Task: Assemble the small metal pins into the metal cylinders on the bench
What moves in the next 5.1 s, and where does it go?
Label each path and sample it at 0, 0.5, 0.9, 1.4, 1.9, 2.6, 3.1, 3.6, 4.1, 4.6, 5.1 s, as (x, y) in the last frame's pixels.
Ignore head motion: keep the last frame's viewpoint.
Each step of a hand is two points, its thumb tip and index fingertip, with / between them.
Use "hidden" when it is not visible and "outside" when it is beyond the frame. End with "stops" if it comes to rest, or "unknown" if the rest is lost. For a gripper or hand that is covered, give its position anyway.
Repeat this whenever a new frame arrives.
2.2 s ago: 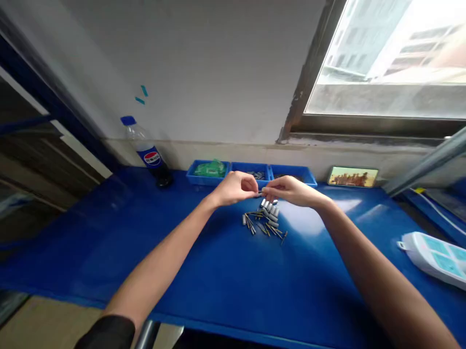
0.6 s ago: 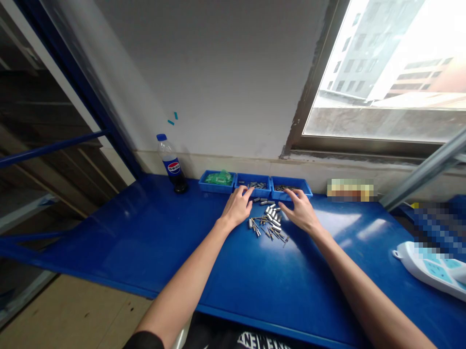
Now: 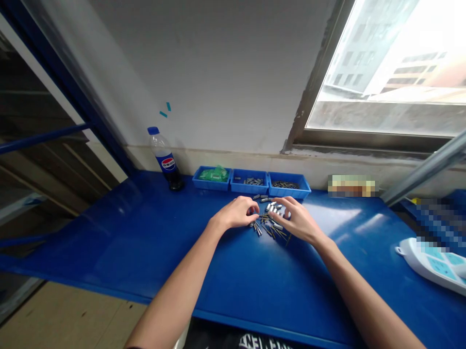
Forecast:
pile of metal pins and cylinders: (269, 219) (269, 219) (260, 206) (262, 204) (262, 207) (270, 206) stops
left hand: (259, 217)/(259, 215) (262, 229)/(260, 215) (254, 213)/(251, 209) (255, 210)/(251, 204) (261, 215)/(264, 213) (268, 206)/(268, 207) (270, 225)/(268, 222) (271, 219)/(270, 218) (267, 210)/(267, 210) (266, 210)/(264, 208) (259, 213)/(266, 214)
right hand: (272, 213)/(271, 202) (277, 233)/(272, 207) (262, 214)/(266, 210) (270, 234)/(271, 228) (271, 213)/(264, 207) (272, 206)/(272, 205) (286, 196)/(287, 189) (288, 197)/(287, 194) (281, 200)/(280, 200) (274, 207)/(272, 206) (283, 198)/(283, 192)

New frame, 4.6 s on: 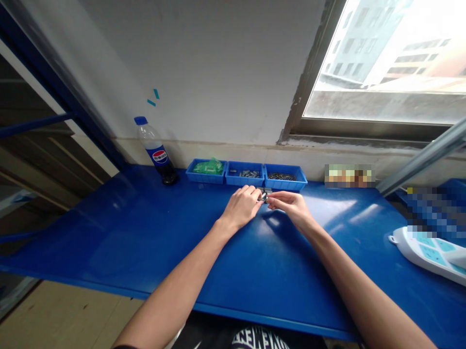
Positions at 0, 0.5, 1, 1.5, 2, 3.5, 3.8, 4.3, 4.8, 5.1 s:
left hand: (262, 202)/(260, 200) (254, 206)/(262, 206) (261, 197)/(267, 189) (259, 206)/(262, 197) (251, 205)/(252, 207) (256, 201)/(257, 202) (256, 193)/(261, 192) (261, 201)/(262, 200) (251, 208)/(252, 208) (252, 204)/(252, 206)
right hand: (269, 199)/(267, 198) (279, 190)/(279, 184) (275, 193)/(273, 190) (268, 202)/(267, 200) (279, 196)/(278, 192) (272, 199)/(268, 198) (270, 200)/(267, 197) (269, 199)/(267, 197) (278, 191)/(280, 177) (277, 191)/(275, 186)

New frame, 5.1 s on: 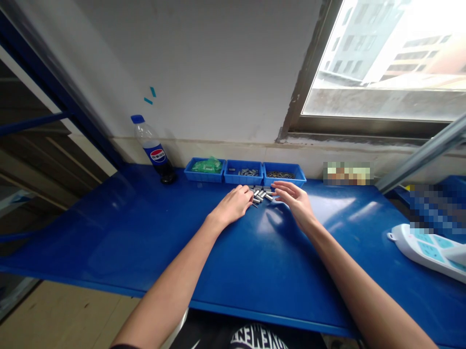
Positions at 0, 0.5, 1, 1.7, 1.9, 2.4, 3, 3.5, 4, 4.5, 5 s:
left hand: (251, 202)/(250, 204) (259, 196)/(262, 196) (264, 198)/(261, 198) (248, 207)/(248, 208) (249, 206)/(249, 206) (260, 197)/(262, 196) (262, 198)/(262, 194) (258, 196)/(258, 196) (253, 205)/(254, 205) (260, 199)/(258, 195) (249, 201)/(250, 199)
right hand: (276, 189)/(274, 184) (268, 196)/(266, 191) (266, 199)/(264, 195) (273, 194)/(274, 180) (272, 194)/(272, 182) (270, 195)/(269, 187) (267, 199)/(263, 192) (269, 195)/(267, 194) (268, 192)/(268, 182) (267, 195)/(264, 193) (274, 189)/(273, 178)

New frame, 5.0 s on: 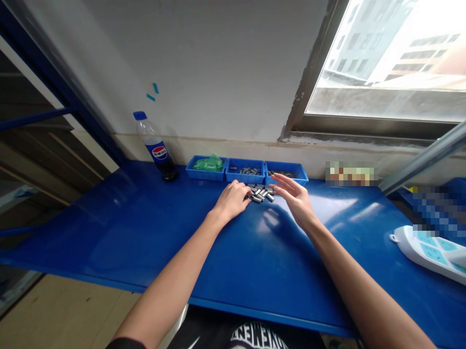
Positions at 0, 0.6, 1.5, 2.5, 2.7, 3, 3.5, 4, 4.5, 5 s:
left hand: (250, 199)/(251, 197) (244, 196)/(251, 197) (261, 199)/(262, 195) (247, 188)/(253, 185) (257, 191)/(261, 185) (260, 199)/(263, 191) (245, 198)/(252, 194) (239, 202)/(249, 199) (253, 194)/(261, 193) (261, 193)/(261, 190)
right hand: (275, 188)/(274, 177) (276, 189)/(275, 180) (269, 196)/(266, 197) (271, 193)/(267, 189) (270, 194)/(267, 187) (270, 196)/(268, 196) (273, 193)/(270, 183) (272, 194)/(268, 188) (271, 194)/(267, 190) (267, 199)/(265, 195)

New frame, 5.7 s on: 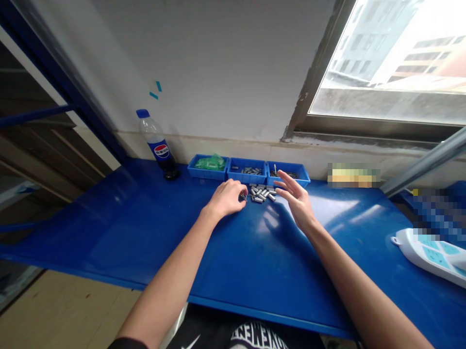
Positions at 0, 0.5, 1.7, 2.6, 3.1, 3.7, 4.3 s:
left hand: (244, 200)/(246, 197) (249, 191)/(256, 191) (244, 198)/(248, 198) (254, 188)/(259, 185) (268, 200)/(261, 199) (243, 203)/(249, 199) (249, 194)/(256, 195)
right hand: (277, 189)/(278, 173) (274, 192)/(274, 179) (276, 190)/(276, 178) (271, 193)/(270, 189) (270, 198)/(267, 195) (280, 188)/(283, 177) (278, 190)/(277, 186)

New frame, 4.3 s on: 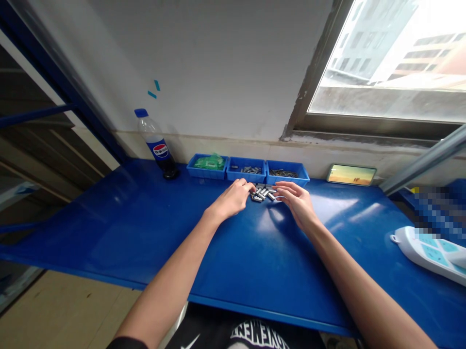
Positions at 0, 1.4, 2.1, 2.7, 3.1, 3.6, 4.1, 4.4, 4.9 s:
left hand: (248, 193)/(255, 194) (242, 197)/(247, 195) (258, 195)/(262, 189) (246, 198)/(248, 198) (246, 193)/(250, 194) (254, 192)/(256, 191) (254, 193)/(258, 191) (259, 191)/(260, 187) (257, 195)/(259, 191)
right hand: (277, 189)/(276, 185) (278, 188)/(275, 179) (267, 197)/(264, 191) (280, 188)/(276, 179) (281, 189)/(278, 185) (289, 196)/(287, 192) (287, 196)/(284, 188) (276, 193)/(274, 190) (277, 190)/(274, 183)

